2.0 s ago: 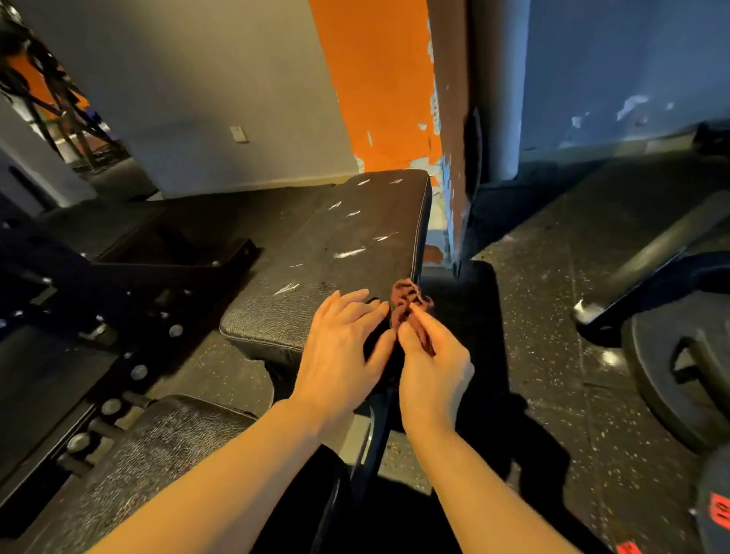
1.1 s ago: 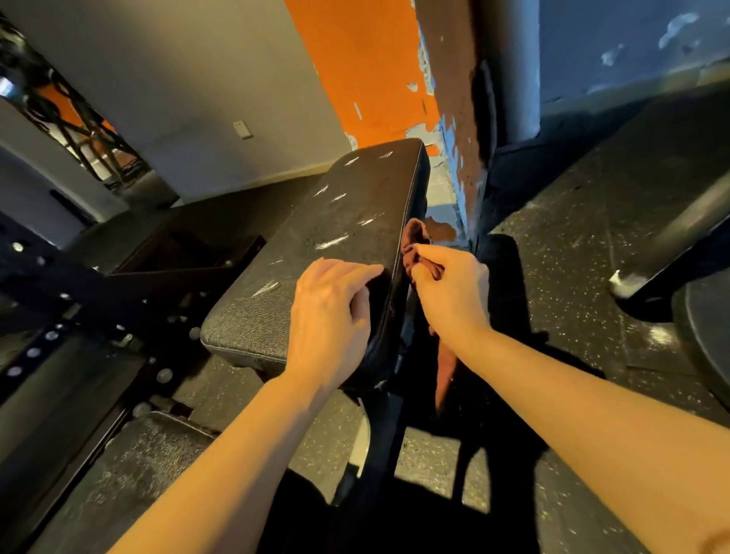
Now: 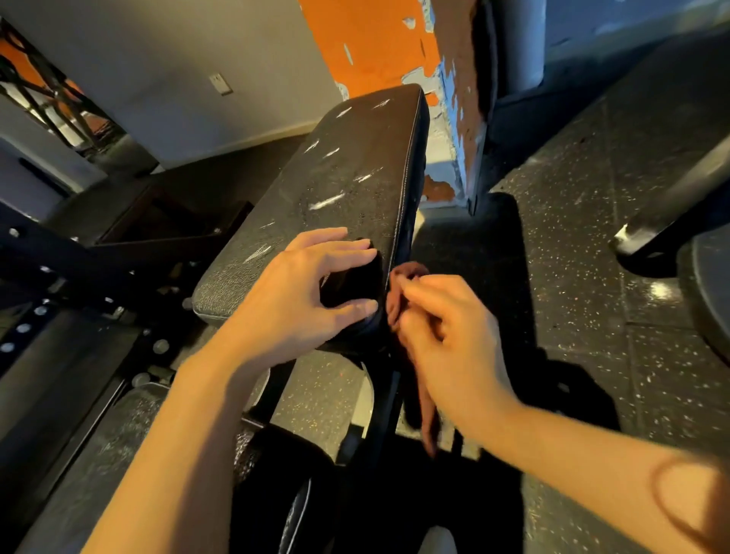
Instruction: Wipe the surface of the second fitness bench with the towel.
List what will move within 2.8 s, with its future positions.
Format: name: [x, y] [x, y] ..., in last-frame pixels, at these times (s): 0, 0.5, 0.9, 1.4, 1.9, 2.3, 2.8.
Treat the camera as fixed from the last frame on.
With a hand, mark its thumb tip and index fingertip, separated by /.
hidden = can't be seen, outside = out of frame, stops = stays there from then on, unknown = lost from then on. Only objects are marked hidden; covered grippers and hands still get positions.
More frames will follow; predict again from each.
reddish-brown towel: [401, 297] [422, 277] [424, 243] [422, 266] [439, 224] [423, 231] [421, 274]
left hand: [376, 300]/[379, 246] [390, 312]/[378, 249] [389, 306]/[382, 255] [384, 280]/[382, 249] [379, 225]/[390, 195] [406, 253]/[393, 199] [386, 249]/[398, 190]
right hand: [405, 308]/[383, 292] [408, 279]/[405, 256] [414, 255]/[418, 215] [405, 268]/[398, 251] [426, 218]/[427, 219] [418, 242]/[415, 223] [421, 227]/[416, 225]

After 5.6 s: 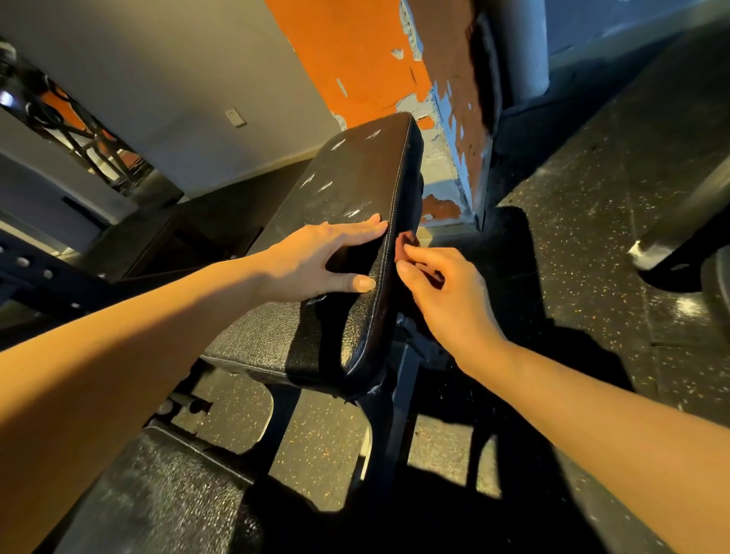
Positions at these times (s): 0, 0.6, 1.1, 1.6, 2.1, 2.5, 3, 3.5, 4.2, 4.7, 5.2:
reddish-brown towel: [407, 251] [414, 392] [445, 448] [418, 422] [404, 351] [391, 340] [396, 286] [412, 204] [419, 157] [415, 135] [419, 129]
left hand: [387, 286]/[398, 222] [381, 282]/[383, 222] [372, 277]/[380, 223] [278, 427]/[294, 377] [272, 434]/[298, 376] [272, 434]/[297, 381] [322, 318]/[339, 279] [371, 208]/[389, 174] [383, 206]/[393, 162] [384, 207]/[395, 161] [387, 208]/[398, 158]
right hand: [400, 262]/[395, 240] [399, 360]/[382, 345] [429, 376]/[403, 359] [416, 396]/[406, 352] [392, 360]/[383, 331] [385, 361]/[371, 321] [400, 317]/[387, 281] [415, 233]/[401, 203] [425, 184]/[409, 150] [424, 157]/[409, 130] [427, 148]/[410, 122]

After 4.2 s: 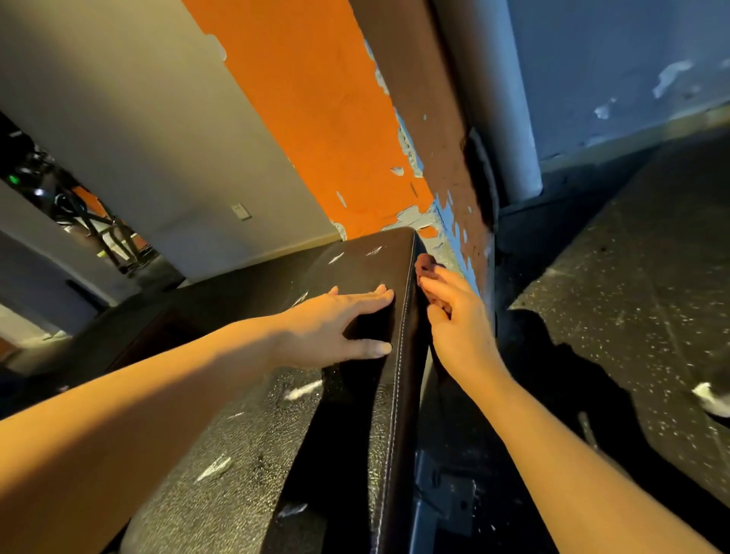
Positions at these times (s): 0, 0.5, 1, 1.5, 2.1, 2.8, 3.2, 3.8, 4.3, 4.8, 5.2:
reddish-brown towel: [428, 278] [422, 253] [425, 244] [436, 312] [440, 427] outside outside outside outside outside outside
left hand: [388, 344]/[398, 287] [390, 345]/[401, 285] [393, 345]/[404, 282] [395, 338]/[401, 275] [335, 474]/[346, 411] outside outside outside outside outside outside
right hand: [436, 308]/[416, 270] [433, 277]/[414, 248] [435, 264]/[415, 237] [440, 303]/[417, 271] [467, 428]/[411, 401] outside/[249, 528] outside/[359, 517] outside outside outside outside

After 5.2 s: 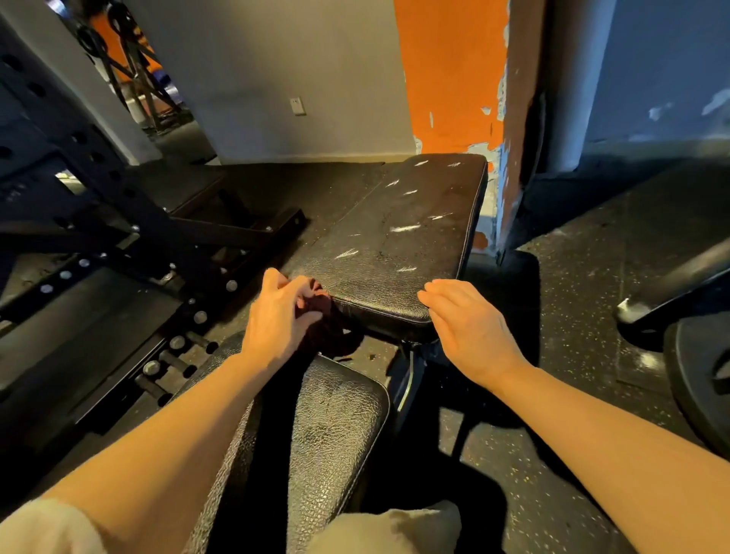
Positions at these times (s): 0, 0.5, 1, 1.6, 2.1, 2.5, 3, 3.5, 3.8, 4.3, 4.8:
reddish-brown towel: [317, 306] [296, 287] [301, 296] [318, 304] [336, 299] [394, 274] [404, 271] [405, 259] [398, 270] [378, 263] [325, 270]
left hand: [320, 313]/[310, 296] [298, 300]/[292, 277] [313, 306]/[294, 289] [320, 303]/[291, 283] [327, 285]/[298, 250] [395, 296]/[381, 245] [374, 328]/[382, 301] [375, 333]/[382, 305] [353, 322]/[365, 293] [337, 312]/[348, 285] [309, 305]/[324, 280]
right hand: [434, 311]/[425, 295] [408, 308]/[400, 294] [403, 304]/[398, 291] [404, 301]/[394, 295] [404, 308]/[396, 294] [385, 281]/[384, 231] [408, 265]/[396, 257] [407, 255]/[406, 257] [418, 276]/[390, 256] [405, 268]/[369, 250] [357, 283]/[317, 271]

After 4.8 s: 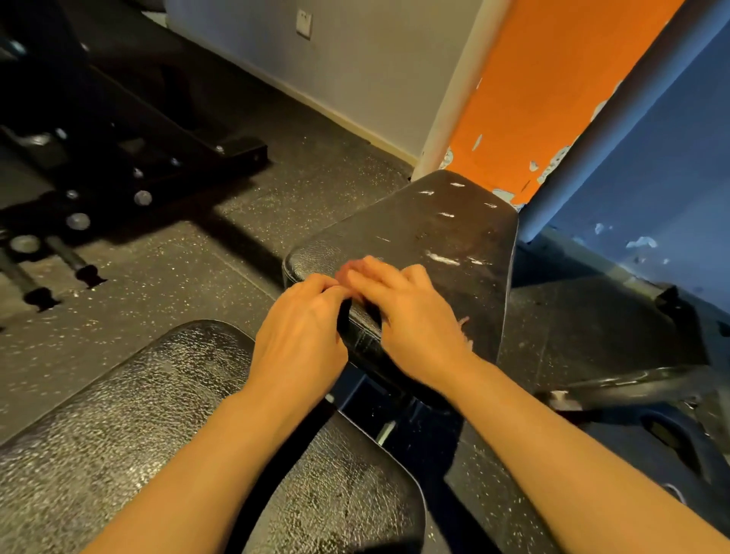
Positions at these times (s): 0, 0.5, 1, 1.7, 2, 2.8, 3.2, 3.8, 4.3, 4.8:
reddish-brown towel: [352, 276] [332, 276] [332, 257] [292, 269] [320, 246] [336, 247] [328, 232] [325, 239] [318, 223] [334, 219]
left hand: [322, 318]/[350, 291] [315, 316]/[330, 284] [315, 318]/[320, 274] [292, 302]/[312, 288] [298, 324]/[315, 286] [350, 317]/[331, 257] [353, 320]/[333, 257] [352, 311]/[324, 248] [341, 306]/[317, 249] [344, 311]/[319, 253]
right hand: [388, 311]/[342, 273] [365, 314]/[328, 270] [377, 279]/[333, 246] [339, 297]/[285, 274] [345, 273]/[312, 241] [344, 263]/[327, 243] [335, 259]/[318, 228] [339, 260]/[341, 248] [322, 238]/[298, 208] [347, 243]/[319, 209]

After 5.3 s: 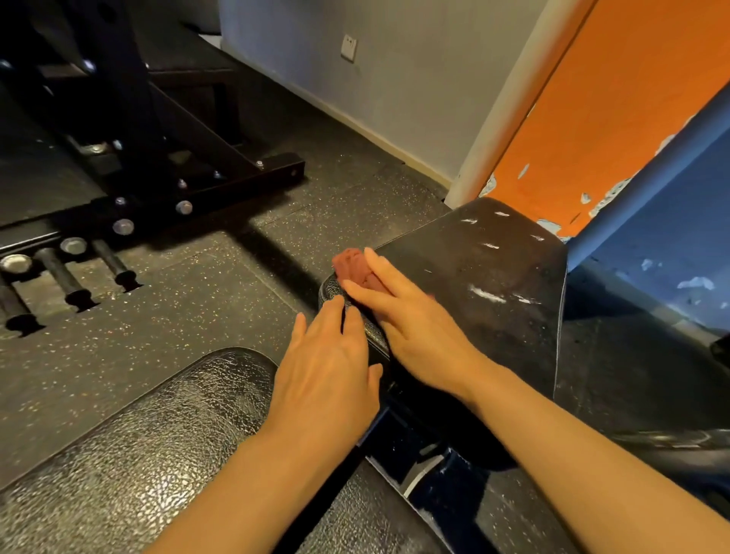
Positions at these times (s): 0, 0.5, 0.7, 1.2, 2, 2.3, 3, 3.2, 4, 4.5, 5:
reddish-brown towel: [357, 271] [407, 263] [380, 292] [427, 289] [500, 313] [490, 334] [519, 328] [478, 332] [478, 294] [502, 272] [484, 252]
left hand: [383, 348]/[356, 280] [397, 351]/[380, 287] [400, 377]/[392, 316] [400, 388]/[400, 336] [398, 416]/[420, 365] [397, 420]/[427, 369] [449, 386]/[459, 352] [457, 351]/[473, 349] [452, 356]/[461, 335] [452, 362]/[459, 338] [467, 330]/[455, 289]
right hand: [380, 306]/[344, 275] [436, 303]/[395, 269] [413, 341]/[368, 303] [465, 335]/[420, 295] [532, 359]/[490, 315] [538, 387]/[485, 345] [509, 358]/[508, 325] [488, 383]/[465, 353] [506, 339]/[474, 312] [519, 309]/[490, 286] [480, 291]/[468, 254]

